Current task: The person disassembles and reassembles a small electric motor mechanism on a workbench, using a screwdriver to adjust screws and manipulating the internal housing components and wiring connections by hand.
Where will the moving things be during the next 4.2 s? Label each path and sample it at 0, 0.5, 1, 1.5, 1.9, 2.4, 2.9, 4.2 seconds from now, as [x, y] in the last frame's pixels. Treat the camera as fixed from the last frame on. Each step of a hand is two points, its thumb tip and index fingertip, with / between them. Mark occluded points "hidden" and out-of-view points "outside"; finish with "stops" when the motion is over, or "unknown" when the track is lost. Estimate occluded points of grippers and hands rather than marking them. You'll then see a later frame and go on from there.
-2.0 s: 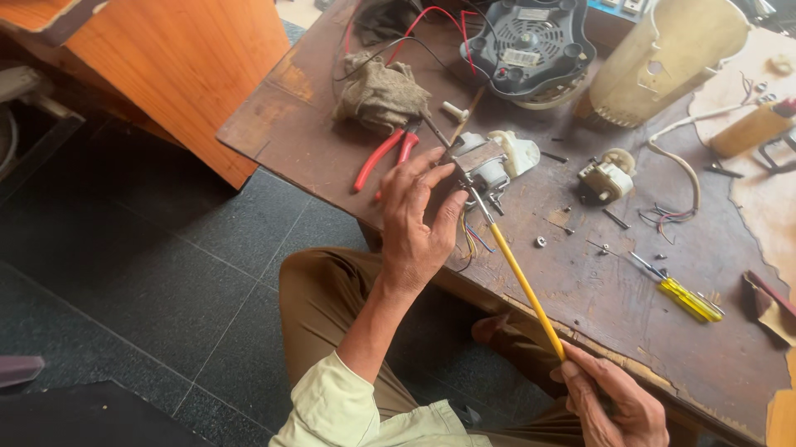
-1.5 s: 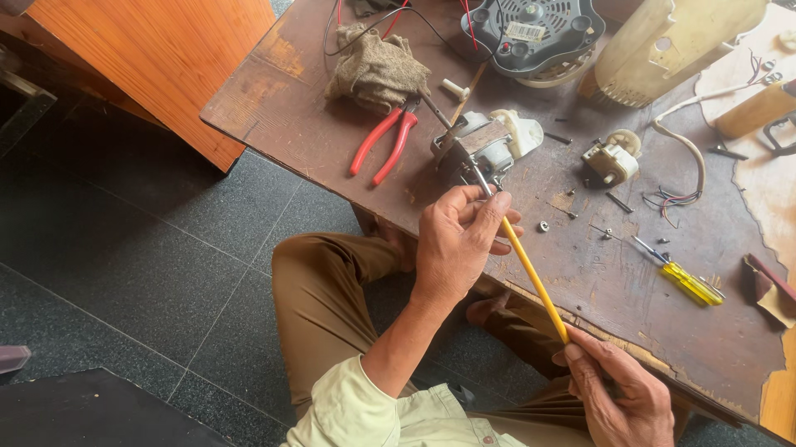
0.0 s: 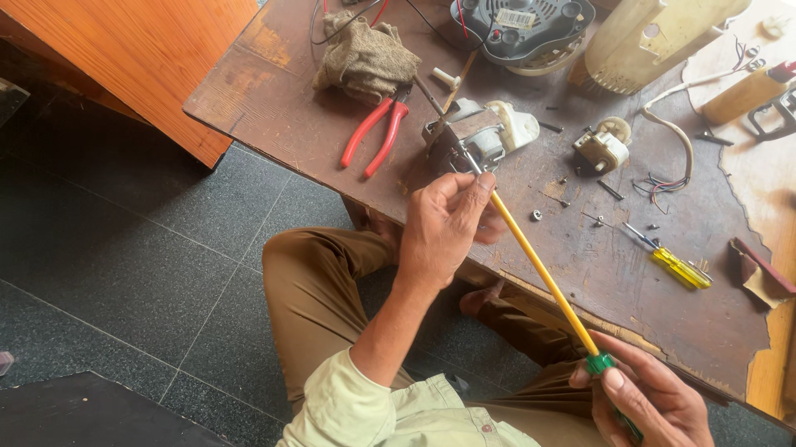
long screwdriver with yellow shaft and green handle: [560, 300] [561, 298] [557, 291] [574, 284] [574, 271] [583, 253] [576, 251] [591, 235]
small electric motor with white plastic gear housing: [478, 137] [481, 137] [472, 136] [463, 134] [458, 134] [461, 132] [463, 129] [468, 128]
left hand: [490, 178]/[498, 189] [457, 166]/[453, 116] [451, 170]/[442, 122] [459, 171]/[441, 123] [466, 171]/[442, 120] [478, 173]/[443, 120] [480, 176]/[444, 120] [487, 178]/[455, 122]
right hand: [614, 377]/[601, 344] [623, 372]/[608, 344] [596, 347]/[582, 321] [607, 355]/[607, 325] [597, 292]/[581, 283] [592, 271]/[588, 263] [567, 259]/[574, 239] [561, 231]/[569, 208]

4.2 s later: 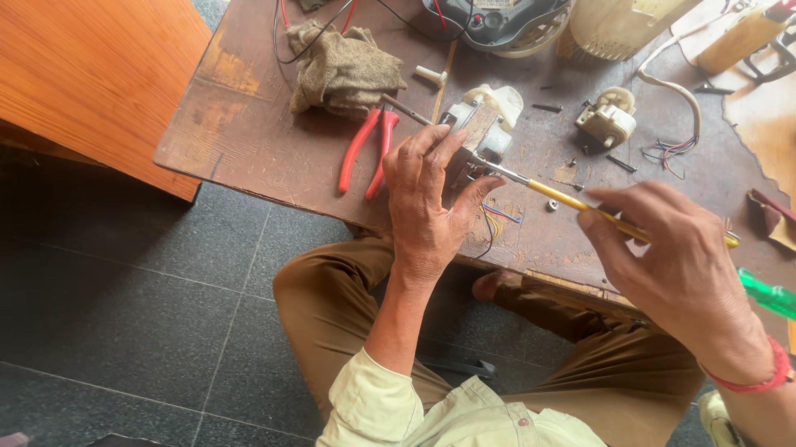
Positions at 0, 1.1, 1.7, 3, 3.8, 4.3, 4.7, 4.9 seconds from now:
long screwdriver with yellow shaft and green handle: [628, 228] [640, 234] [619, 246] [619, 246] [619, 246] [619, 246] [619, 230] [627, 236]
small electric motor with white plastic gear housing: [475, 133] [490, 127] [477, 139] [472, 138] [463, 138] [476, 132] [494, 118] [501, 134]
left hand: [501, 181]/[462, 130] [485, 175]/[462, 126] [470, 178]/[448, 142] [454, 172]/[449, 150] [480, 184]/[441, 130] [465, 182]/[454, 134] [523, 152]/[510, 99] [498, 164]/[502, 98]
right hand: [589, 225]/[593, 199] [583, 208]/[577, 201] [493, 171]/[497, 170] [500, 157]/[521, 167] [492, 171]/[490, 159] [552, 190]/[563, 170] [668, 281]/[671, 254] [667, 274]/[666, 250]

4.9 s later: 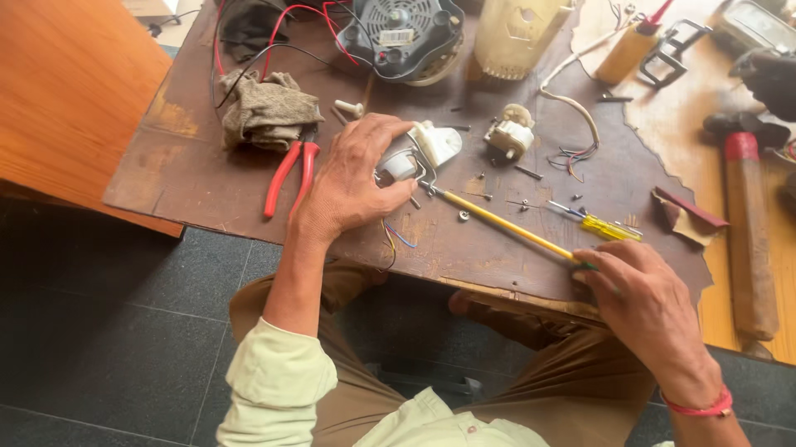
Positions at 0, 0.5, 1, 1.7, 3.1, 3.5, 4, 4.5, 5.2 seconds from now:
long screwdriver with yellow shaft and green handle: [532, 240] [542, 250] [477, 292] [471, 284] [488, 286] [502, 273] [498, 298] [513, 270] [538, 218]
left hand: [402, 184]/[398, 125] [400, 181]/[397, 129] [402, 178]/[410, 126] [418, 189]/[414, 127] [412, 190]/[413, 146] [415, 192]/[415, 151] [411, 188]/[392, 119] [409, 191]/[395, 128] [403, 186]/[383, 126]
right hand: [575, 273]/[571, 250] [594, 337]/[575, 320] [512, 359]/[500, 338] [508, 356]/[497, 334] [551, 355]/[518, 323] [529, 359]/[532, 303] [549, 347]/[519, 315] [519, 288]/[515, 283] [509, 220]/[528, 215]

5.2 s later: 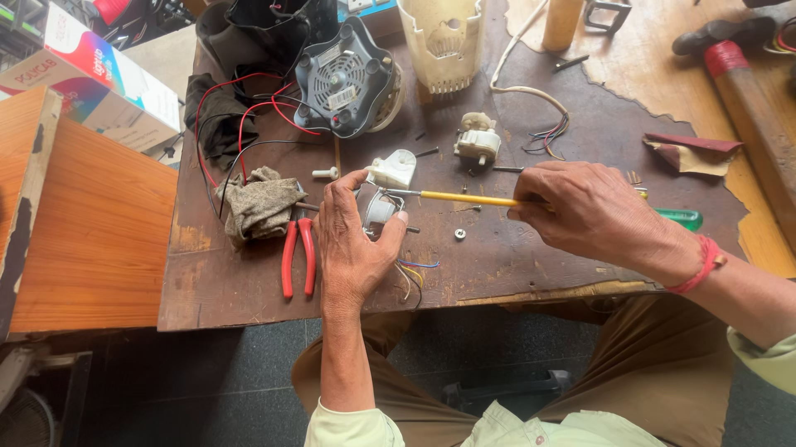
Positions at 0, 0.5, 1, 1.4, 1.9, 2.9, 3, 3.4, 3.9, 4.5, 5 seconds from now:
long screwdriver with yellow shaft and green handle: [532, 205] [546, 186] [545, 179] [531, 194] [509, 193] [500, 201] [497, 210] [503, 200] [511, 205] [511, 199] [505, 192]
small electric motor with white plastic gear housing: [382, 205] [380, 201] [379, 201] [378, 197] [369, 201] [365, 205] [367, 203] [365, 200] [370, 198] [370, 199] [376, 196]
right hand: [509, 215]/[528, 203] [519, 192]/[508, 184] [502, 184]/[514, 179] [489, 197]/[492, 192] [480, 196]/[483, 186] [458, 204]/[462, 192] [457, 207]/[456, 194] [458, 197]/[456, 191] [450, 201]/[465, 200] [448, 196]/[446, 187] [444, 189]/[441, 183]

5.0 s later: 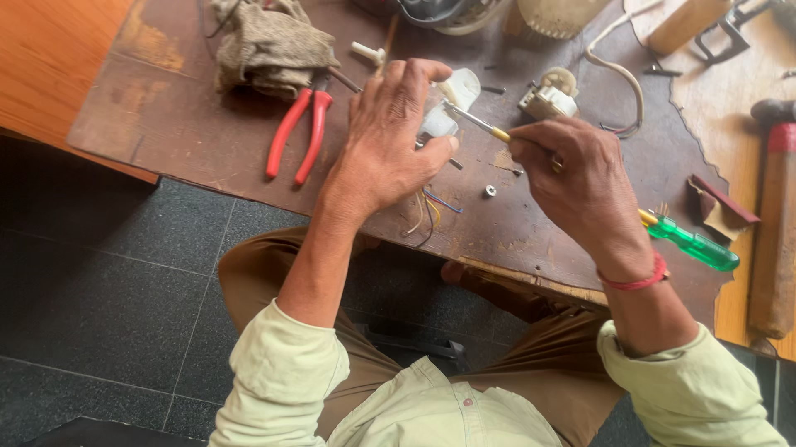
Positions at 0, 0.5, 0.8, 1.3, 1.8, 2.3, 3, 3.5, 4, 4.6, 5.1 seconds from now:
long screwdriver with yellow shaft and green handle: [582, 179] [572, 166] [584, 179] [595, 183] [594, 205] stops
left hand: [445, 144]/[438, 74] [450, 141]/[443, 67] [450, 140]/[437, 66] [448, 143]/[433, 65] [450, 144]/[430, 70] [450, 145]/[431, 56] [445, 144]/[428, 57] [445, 148]/[430, 62] [438, 158]/[422, 79] [438, 148]/[422, 77] [461, 147]/[443, 66]
right hand: [514, 145]/[514, 137] [506, 138]/[509, 133] [518, 132]/[518, 124] [512, 114]/[512, 113] [450, 107]/[455, 115] [453, 104]/[452, 114] [450, 104]/[451, 107] [444, 103]/[445, 117] [449, 117]/[452, 134] [442, 114]/[450, 125] [458, 106]/[465, 113]

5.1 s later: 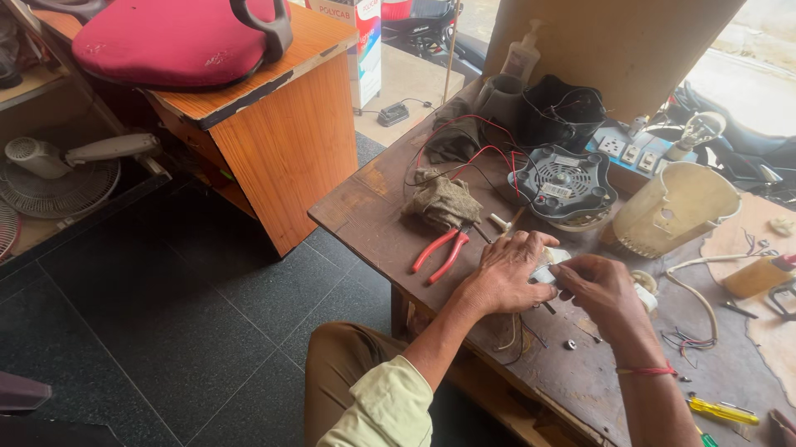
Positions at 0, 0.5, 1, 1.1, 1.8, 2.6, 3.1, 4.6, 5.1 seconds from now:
small electric motor with white plastic gear housing: [540, 267] [543, 267] [548, 259] [540, 259] [534, 258] [526, 264] [519, 265] stops
left hand: [552, 296]/[553, 239] [552, 295]/[550, 237] [556, 288]/[547, 235] [548, 285]/[547, 236] [542, 282]/[539, 251] [518, 289]/[504, 250] [506, 292]/[502, 257] [494, 272]/[475, 246] [512, 244]/[519, 245]
right hand: [557, 268]/[558, 275] [560, 267]/[560, 273] [585, 285]/[593, 303] [613, 283]/[615, 282] [641, 323]/[644, 321] [532, 289]/[532, 288] [522, 291]/[528, 287] [521, 289]/[532, 289] [524, 293]/[531, 294]

